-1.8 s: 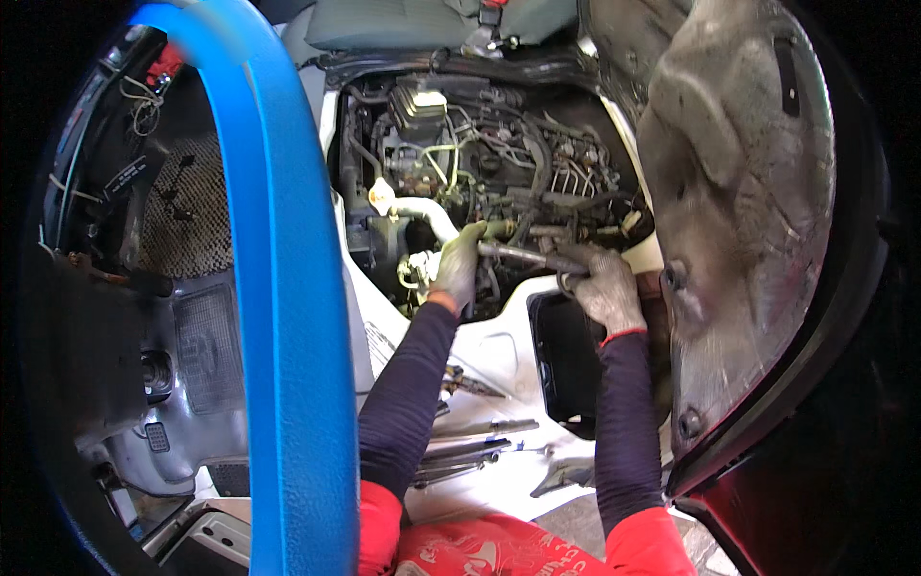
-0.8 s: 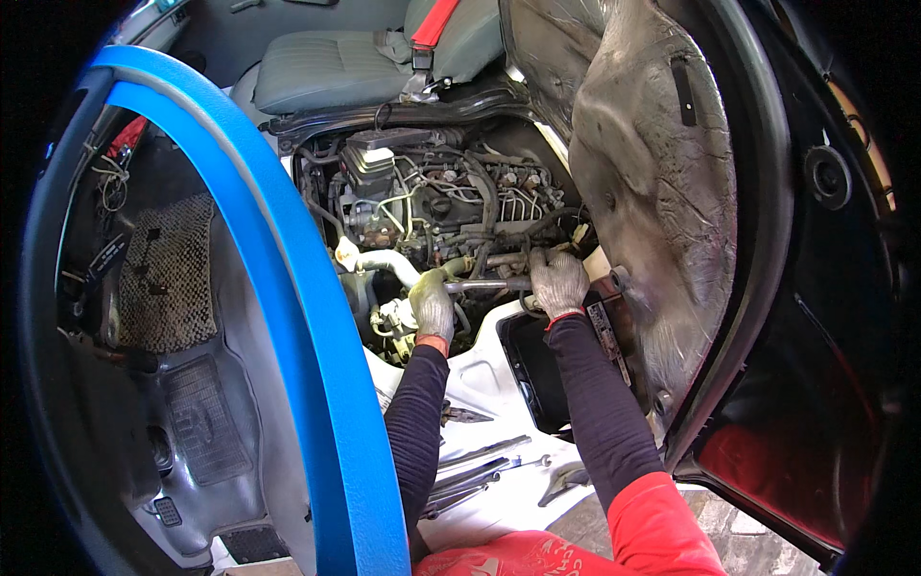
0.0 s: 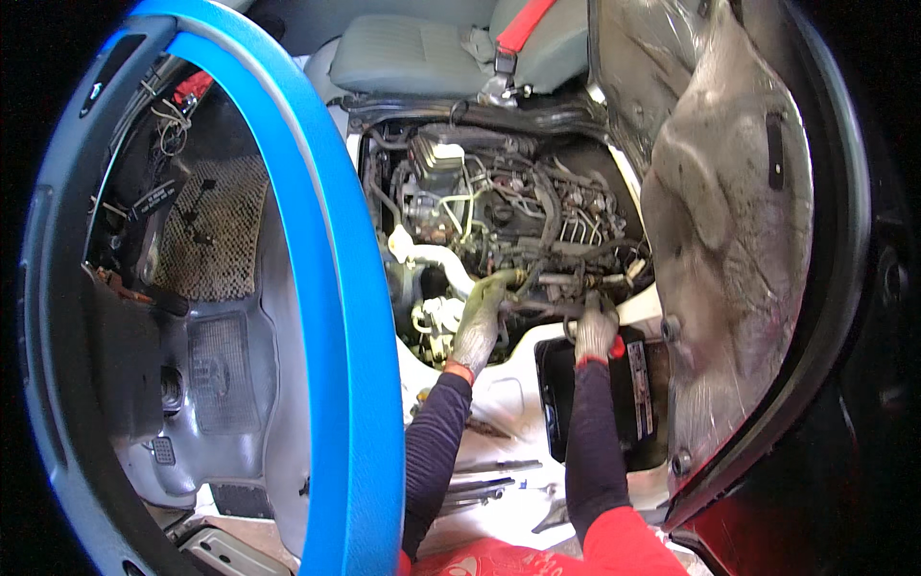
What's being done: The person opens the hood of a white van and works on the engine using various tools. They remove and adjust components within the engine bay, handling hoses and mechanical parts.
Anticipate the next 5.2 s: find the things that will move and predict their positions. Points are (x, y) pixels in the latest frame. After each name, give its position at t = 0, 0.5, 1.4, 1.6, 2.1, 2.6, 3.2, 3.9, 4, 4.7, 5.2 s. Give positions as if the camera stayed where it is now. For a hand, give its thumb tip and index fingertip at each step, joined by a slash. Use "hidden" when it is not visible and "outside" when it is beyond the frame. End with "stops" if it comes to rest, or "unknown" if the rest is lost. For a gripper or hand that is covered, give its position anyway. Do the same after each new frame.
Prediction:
ratchet wrench with black grip: (547, 308) (537, 307) (546, 264) (540, 361) (480, 472) stops
dark socket extension bar: hidden (487, 306) (489, 314) (488, 315) (487, 318) (484, 323) (482, 320) stops
left hand: (492, 279)/(505, 282) (494, 316)/(494, 300) (501, 330)/(491, 315) (500, 331)/(489, 316) (496, 344)/(489, 323) (494, 345)/(492, 332) (503, 345)/(499, 330) (496, 343)/(486, 324) (499, 345)/(494, 330) (496, 343)/(489, 326) (496, 344)/(480, 332)
right hand: (599, 300)/(595, 296) (597, 309)/(595, 307) (563, 289)/(558, 270) (550, 387)/(548, 361) (496, 476)/(491, 457) (477, 300)/(487, 294) (474, 292)/(486, 291) (473, 304)/(490, 299) (475, 308)/(484, 301) (478, 304)/(489, 298) (476, 300)/(485, 292)

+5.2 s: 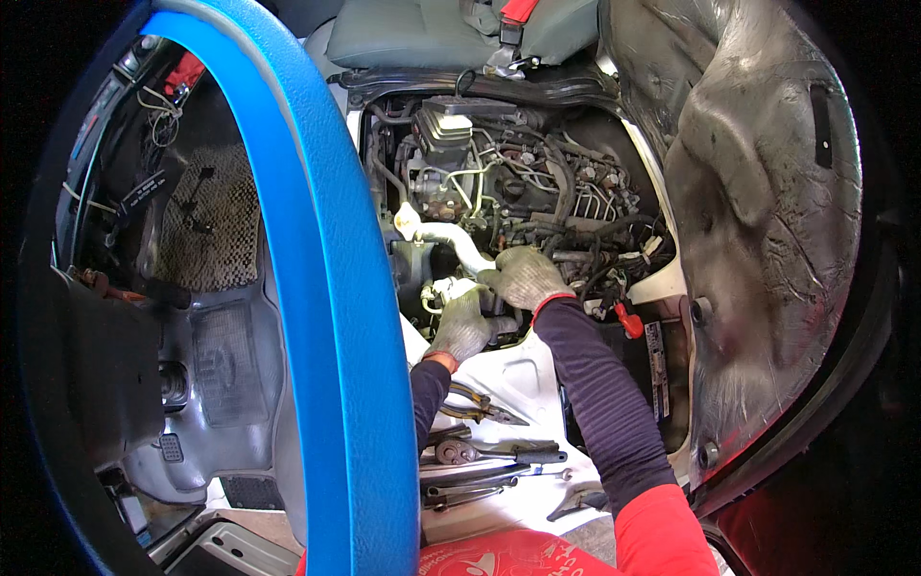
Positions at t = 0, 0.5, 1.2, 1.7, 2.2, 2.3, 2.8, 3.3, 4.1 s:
dark socket extension bar: (488, 297) (491, 300) (486, 297) (496, 315) (498, 313) (503, 298) (478, 322) (463, 326) (455, 302)
left hand: (510, 324)/(493, 312) (512, 321)/(503, 308) (509, 322)/(496, 307) (500, 342)/(489, 325) (497, 341)/(489, 321) (498, 340)/(490, 320) (317, 335)/(310, 320) (259, 381)/(249, 367) (467, 316)/(453, 307)
right hand: (488, 278)/(497, 270) (490, 284)/(497, 278) (492, 283)/(494, 273) (480, 281)/(497, 275) (490, 280)/(495, 266) (504, 263)/(508, 250) (483, 285)/(492, 271) (455, 296)/(469, 286) (461, 288)/(461, 279)

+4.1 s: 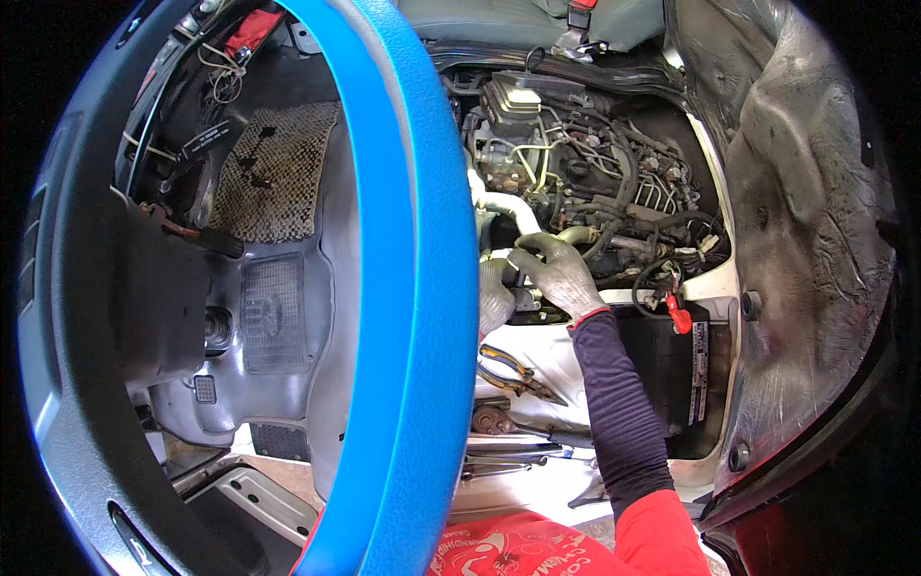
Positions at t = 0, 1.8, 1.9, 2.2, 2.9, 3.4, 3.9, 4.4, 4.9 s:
dark socket extension bar: (511, 274) (516, 273) (517, 274) (519, 272) (515, 277) (514, 275) (521, 273) (523, 275) (573, 253)
left hand: (521, 289)/(508, 278) (527, 296)/(512, 279) (528, 295)/(512, 279) (526, 294)/(511, 282) (529, 291)/(516, 279) (527, 296)/(512, 285) (509, 305)/(508, 300) stops
right hand: (519, 259)/(519, 251) (515, 256)/(531, 251) (517, 256)/(537, 251) (509, 252)/(516, 248) (504, 260)/(511, 253) (511, 266)/(506, 259) (525, 263)/(517, 259) (528, 269)/(519, 263) (587, 223)/(591, 220)

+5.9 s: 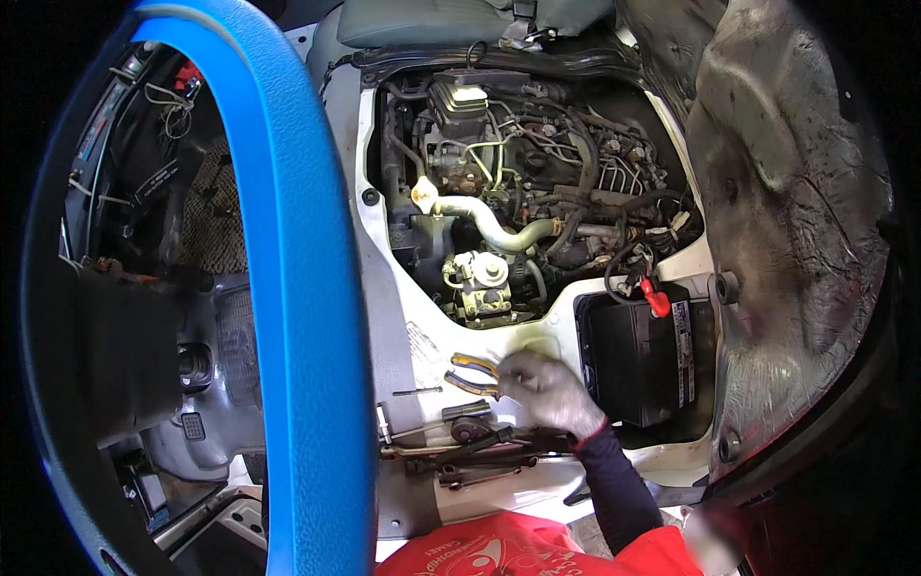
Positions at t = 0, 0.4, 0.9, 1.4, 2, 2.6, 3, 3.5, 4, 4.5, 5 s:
left hand: (289, 373)/(278, 363) (282, 327)/(270, 316) (468, 266)/(453, 261) (474, 263)/(468, 268) (470, 257)/(464, 261) (478, 255)/(472, 258) (477, 254)/(479, 255) (498, 285)/(474, 250) (486, 276)/(475, 256) (491, 286)/(474, 259) (493, 279)/(484, 250)
right hand: (504, 388)/(502, 372) (465, 288)/(506, 270) (476, 274)/(488, 267) (476, 287)/(490, 279) (478, 288)/(491, 281) (487, 275)/(491, 272) (510, 270)/(499, 266) (516, 264)/(499, 266) (522, 268)/(511, 269) (553, 288)/(536, 267) (523, 323)/(525, 303)

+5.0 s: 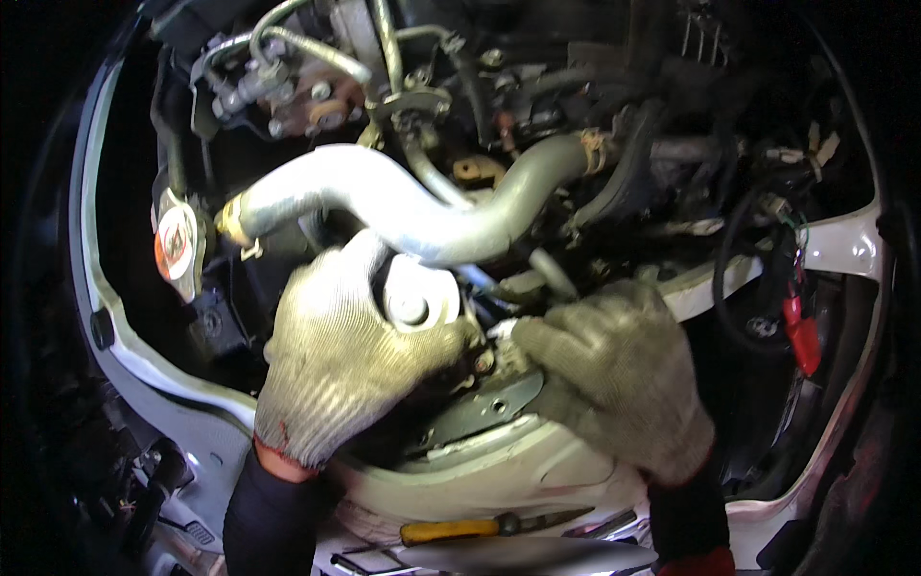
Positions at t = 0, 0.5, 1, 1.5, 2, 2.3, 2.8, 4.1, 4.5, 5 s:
metal fuel filter assembly with bracket: (429, 320) (441, 306) (446, 341) (463, 335) (449, 322) (415, 335) (433, 357) (421, 340) stops
left hand: (454, 319)/(421, 245) (449, 289)/(420, 230) (428, 282)/(428, 269) (387, 271)/(400, 238) (369, 280)/(380, 246) (425, 300)/(407, 293) (429, 295)/(410, 271) (410, 259)/(398, 230) (422, 267)/(408, 237) (424, 313)/(399, 251)
right hand: (540, 386)/(539, 342) (558, 361)/(529, 336) (566, 393)/(542, 357) (591, 396)/(588, 349) (603, 368)/(573, 350) (544, 369)/(526, 355) (533, 405)/(518, 365) (512, 376)/(544, 347) (533, 364)/(522, 345) (578, 333)/(542, 301)

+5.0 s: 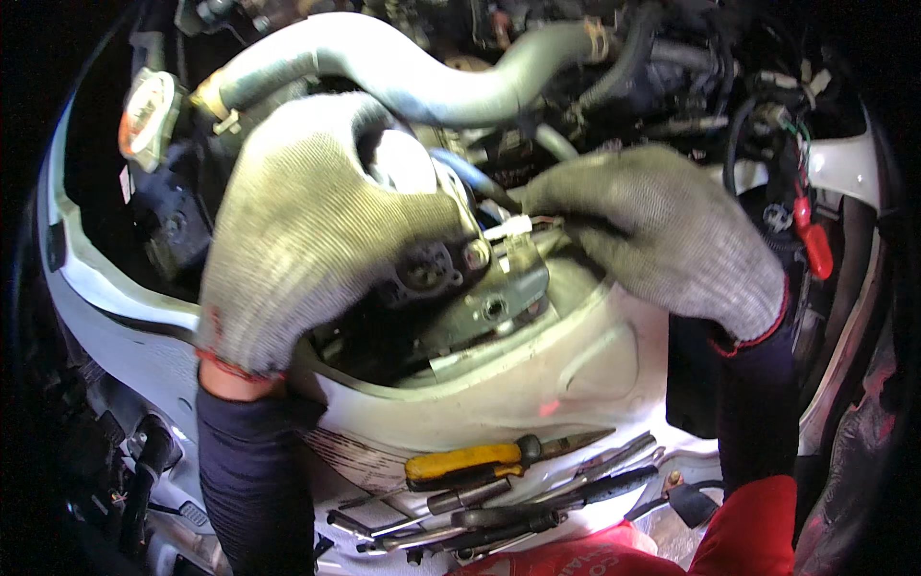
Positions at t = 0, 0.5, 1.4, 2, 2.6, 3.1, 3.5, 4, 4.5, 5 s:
metal fuel filter assembly with bracket: (419, 230) (443, 232) (401, 214) (412, 201) (405, 200) (418, 205) (421, 209) (423, 219) (424, 214) (420, 186)
yellow-handled needle-nose pliers: (504, 456) (504, 456) (504, 456) (576, 459) (619, 455) (683, 351) (631, 276) (615, 269) (615, 269) (607, 269)
left hand: (422, 195)/(392, 136) (453, 199)/(399, 140) (417, 167)/(395, 132) (414, 146)/(423, 134) (429, 148)/(402, 129) (412, 155)/(391, 147) (450, 166)/(423, 145) (465, 178)/(435, 152) (461, 168)/(426, 153) (441, 129)/(420, 120)
right hand: (589, 227)/(548, 193) (538, 247)/(521, 237) (588, 463)/(588, 419) (438, 470)/(424, 440) (640, 508)/(648, 474) (691, 391)/(704, 352) (642, 345)/(643, 302) (636, 345)/(636, 297) (625, 340)/(625, 289) (621, 338)/(618, 285)

